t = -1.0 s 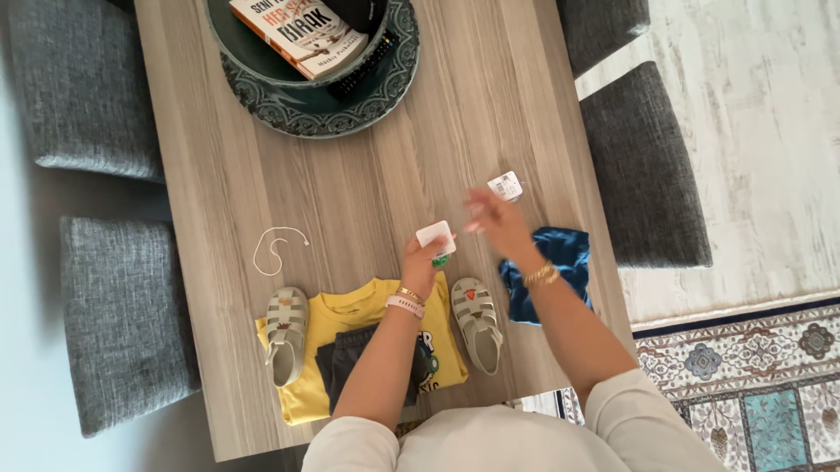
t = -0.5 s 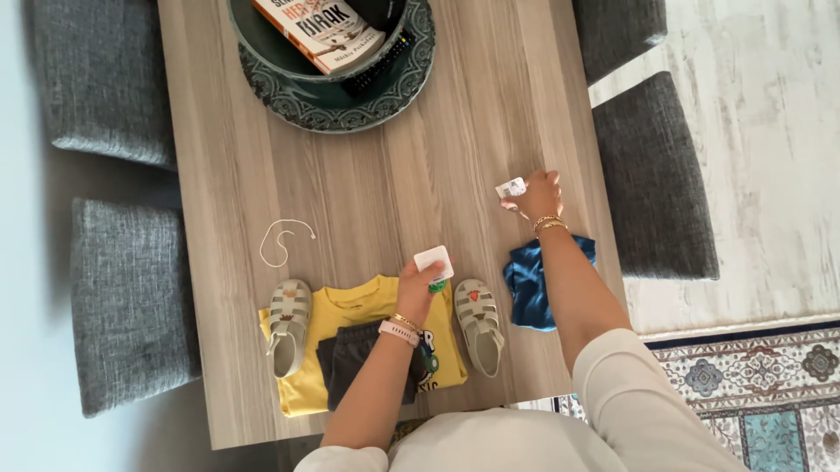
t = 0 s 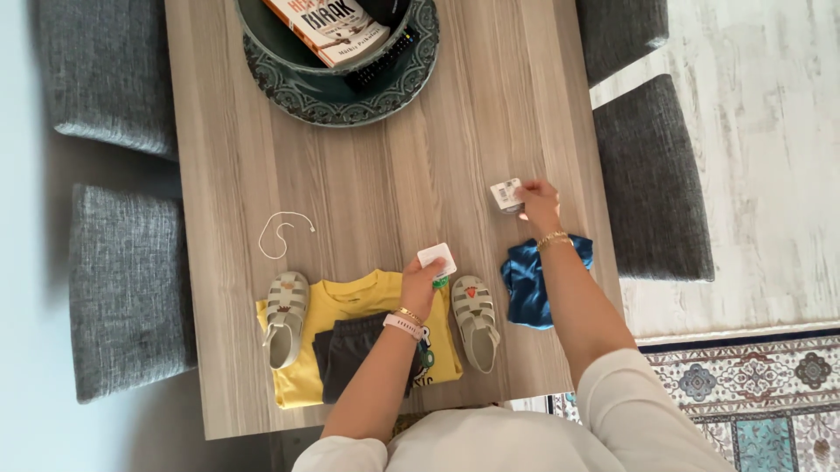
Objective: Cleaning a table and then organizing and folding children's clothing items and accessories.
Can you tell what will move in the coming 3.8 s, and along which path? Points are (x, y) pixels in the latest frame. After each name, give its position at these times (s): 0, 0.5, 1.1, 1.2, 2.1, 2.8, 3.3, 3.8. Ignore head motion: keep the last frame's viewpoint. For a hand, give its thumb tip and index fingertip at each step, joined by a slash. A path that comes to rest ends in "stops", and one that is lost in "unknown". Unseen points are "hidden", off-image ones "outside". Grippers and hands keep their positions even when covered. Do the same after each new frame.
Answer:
bunch of white and green clothing tags: (437, 262) (451, 278) (413, 326) (408, 331) (182, 433) (174, 432) (184, 418) (303, 401)
white barcode price tag: (507, 194) (448, 265) (404, 320) (401, 327) (165, 435) (157, 435) (171, 422) (298, 405)
beige child's sandal with red charm: (474, 321) (474, 321) (474, 321) (474, 321) (470, 318) (387, 334) stops
beige child's sandal: (285, 319) (285, 319) (285, 319) (285, 319) (285, 319) (285, 319) (315, 340) (337, 377)
left hand: (442, 259)/(442, 251) (447, 277)/(450, 258) (404, 310)/(407, 303) (398, 319)/(401, 311) (167, 425)/(168, 412) (162, 425)/(161, 415) (173, 411)/(178, 400) (295, 392)/(305, 375)
right hand: (516, 187)/(521, 185) (456, 254)/(455, 249) (416, 308)/(419, 299) (422, 319)/(419, 311) (448, 382)/(456, 381) (286, 413)/(281, 381) (340, 402)/(332, 394) (361, 406)/(354, 380)

